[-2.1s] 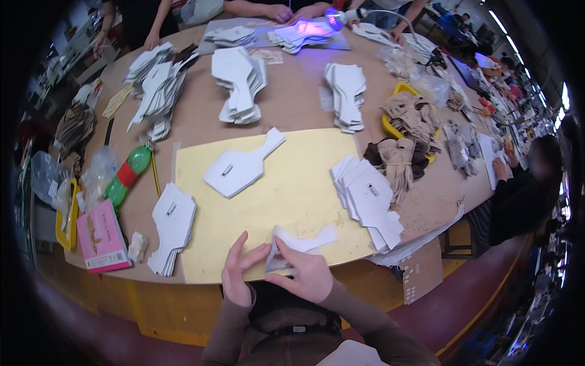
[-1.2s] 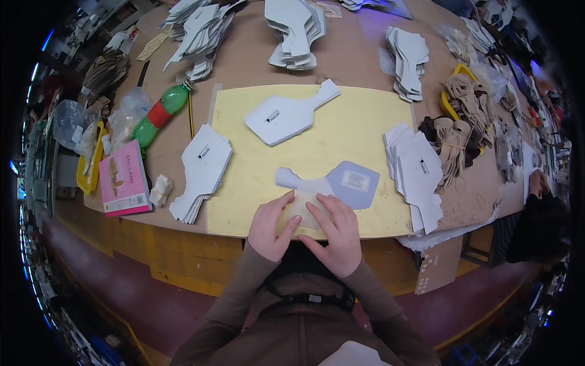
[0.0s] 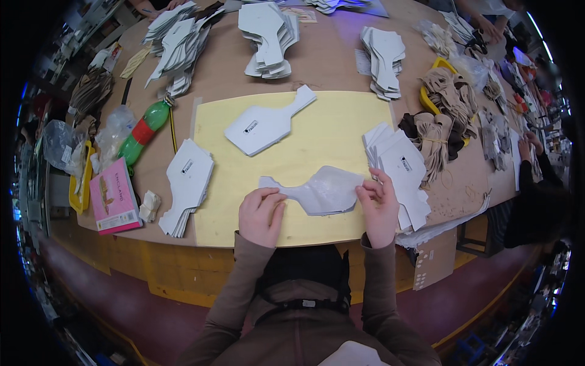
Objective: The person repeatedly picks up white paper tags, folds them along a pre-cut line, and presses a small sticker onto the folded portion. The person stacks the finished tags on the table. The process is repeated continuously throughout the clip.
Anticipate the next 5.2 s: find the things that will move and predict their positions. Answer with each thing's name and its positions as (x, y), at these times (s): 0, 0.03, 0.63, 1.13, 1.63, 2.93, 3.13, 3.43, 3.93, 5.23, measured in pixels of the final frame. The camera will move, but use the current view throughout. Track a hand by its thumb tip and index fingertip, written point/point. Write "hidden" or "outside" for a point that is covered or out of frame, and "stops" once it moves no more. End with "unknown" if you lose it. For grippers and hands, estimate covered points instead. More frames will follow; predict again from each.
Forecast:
white paddle-shaped tag: (322, 192) (322, 192) (325, 190) (331, 189) (332, 190) (359, 203) (402, 170) stops
white paddle-shaped tag: (262, 126) (262, 126) (262, 126) (262, 126) (262, 126) (262, 126) (262, 126) (267, 122) (313, 202) (307, 203)
small FAGUO logo label: (251, 126) (251, 126) (251, 126) (251, 126) (251, 126) (251, 126) (251, 126) (254, 122) (296, 194) (298, 199)
left hand: (279, 205)/(281, 197) (281, 205)/(283, 197) (311, 200)/(316, 181) (315, 204)/(322, 175) (329, 214)/(327, 178) (293, 214)/(287, 187) (273, 167)/(250, 141) (259, 142)/(233, 121) (274, 195)/(270, 174) (282, 217)/(268, 195)
right hand: (356, 188)/(362, 178) (354, 190)/(360, 178) (345, 200)/(349, 180) (335, 199)/(346, 170) (335, 208)/(351, 179) (366, 214)/(372, 205) (425, 191)/(440, 171) (414, 205)/(422, 190) (392, 209)/(397, 193) (321, 221)/(311, 211)

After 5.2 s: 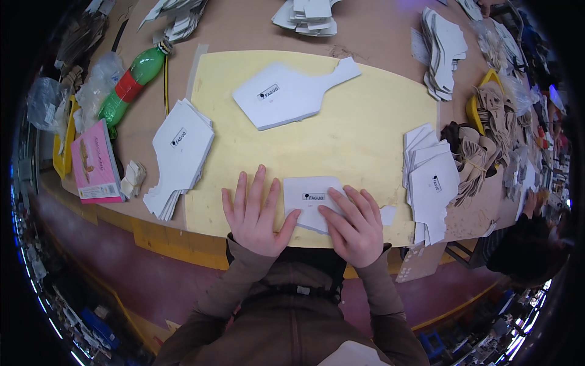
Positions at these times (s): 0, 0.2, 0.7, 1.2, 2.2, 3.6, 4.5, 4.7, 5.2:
white paddle-shaped tag: (323, 203) (323, 204) (340, 227) (336, 228) (332, 228) (329, 228) (326, 223) (328, 221) (322, 223)
left hand: (289, 209)/(276, 183) (289, 210)/(282, 188) (305, 242)/(315, 242) (306, 246)/(316, 244) (289, 243)/(294, 245) (287, 245)/(290, 243) (291, 237)/(287, 232) (292, 239)/(291, 232) (284, 227)/(288, 224)
right hand: (332, 221)/(323, 210) (330, 222)/(326, 211) (319, 250)/(323, 244) (323, 251)/(327, 246) (305, 245)/(309, 243) stops

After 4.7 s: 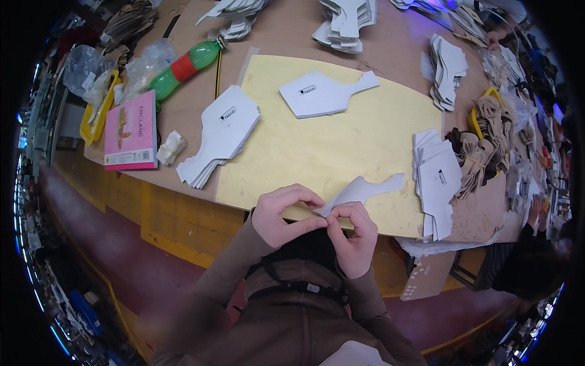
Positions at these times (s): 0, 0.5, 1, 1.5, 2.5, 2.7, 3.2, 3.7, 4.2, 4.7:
white paddle-shaped tag: (350, 194) (345, 195) (326, 185) (298, 199) (356, 204) (354, 214) (352, 210) (352, 200) (348, 203) (345, 196)
small FAGUO logo label: hidden hidden hidden (308, 213) (350, 207) hidden hidden hidden (343, 206) (343, 201)
left hand: (316, 214)/(316, 207) (310, 202)/(313, 199) (294, 177)/(297, 177) (261, 157)/(265, 156) (329, 234)/(336, 226) (327, 234)/(332, 229) (324, 229)/(330, 223) (325, 221)/(326, 220) (324, 227)/(330, 222) (322, 222)/(328, 218)
right hand: (327, 220)/(332, 217) (327, 220)/(331, 221) (326, 222)/(329, 225) (322, 239)/(327, 242) (344, 239)/(342, 232) (340, 239)/(342, 234) (339, 234)/(340, 228) (339, 232)/(339, 225) (340, 235)/(341, 229) (336, 231)/(338, 226)

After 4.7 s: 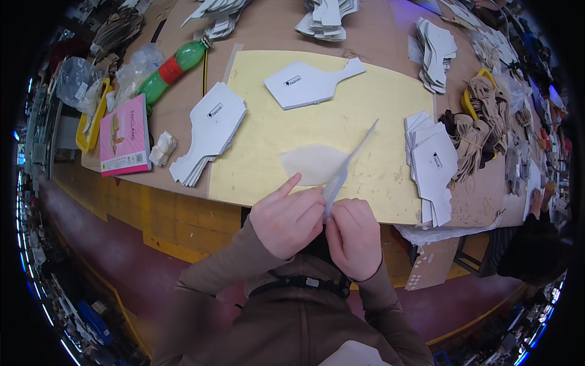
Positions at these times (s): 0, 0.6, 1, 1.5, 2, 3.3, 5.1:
white paddle-shaped tag: (336, 184) (339, 181) (335, 181) (332, 179) (333, 186) (335, 203) (363, 228)
small FAGUO logo label: (335, 190) (335, 184) (331, 182) (328, 181) (323, 194) (323, 200) (333, 190)
left hand: (315, 212)/(320, 208) (320, 210)/(324, 205) (317, 211)/(322, 205) (311, 208)/(312, 205) (315, 205)/(315, 195) (316, 210)/(323, 187) (323, 222)/(323, 186)
right hand: (330, 221)/(331, 216) (337, 219)/(333, 210) (331, 217)/(330, 209) (325, 216)/(326, 210) (327, 217)/(326, 210) (324, 233)/(322, 226) (382, 213)/(381, 203)

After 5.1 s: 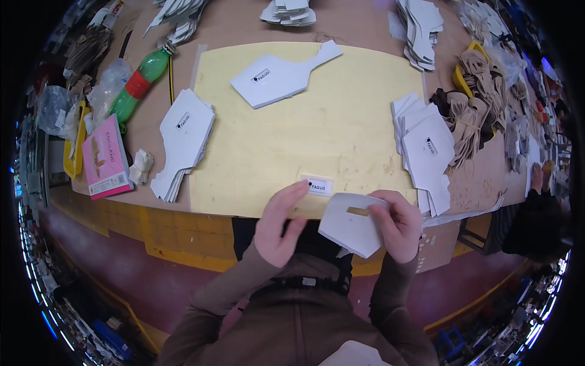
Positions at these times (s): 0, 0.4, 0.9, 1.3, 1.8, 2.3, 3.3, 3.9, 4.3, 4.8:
white paddle-shaped tag: (355, 223) (328, 196) (323, 197) stops
left hand: (311, 221)/(307, 183) (295, 193)/(292, 185) (291, 196)/(292, 190) (297, 198)/(295, 189) (298, 196)/(296, 189) (298, 195)/(296, 190) (298, 194)/(295, 190) (293, 202)/(314, 187) (295, 198)/(306, 185) (297, 193)/(298, 183)
right hand: (373, 206)/(372, 195) (346, 198)/(347, 181) (341, 202)/(346, 192) (341, 202)/(347, 191) (341, 202)/(347, 192) (341, 201)/(347, 190) (342, 203)/(347, 192) (341, 201)/(344, 192) (340, 201)/(343, 191) unknown

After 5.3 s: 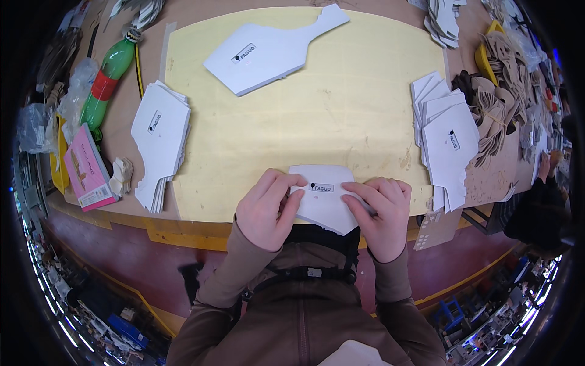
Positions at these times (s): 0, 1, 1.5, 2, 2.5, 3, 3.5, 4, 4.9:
white paddle-shaped tag: (326, 198) (326, 196) (326, 195) (326, 195) (326, 194) (330, 192) (312, 234) (329, 182) (341, 179)
small FAGUO logo label: (321, 188) (321, 188) (321, 188) (321, 188) (321, 188) (322, 188) (331, 269) (358, 180) hidden
left hand: (297, 193)/(300, 184) (300, 193)/(304, 181) (299, 193)/(308, 175) (312, 194)/(312, 169) (310, 192)/(311, 168) (296, 190)/(287, 161) (335, 285)/(350, 272) (258, 206)/(252, 176) (309, 193)/(319, 178)
right hand: (348, 198)/(348, 187) (348, 200)/(340, 181) (346, 198)/(334, 177) (334, 193)/(326, 169) (332, 191)/(326, 167) (363, 206)/(368, 182) (350, 283)/(338, 241) (357, 216)/(384, 179) (385, 188)/(408, 152)

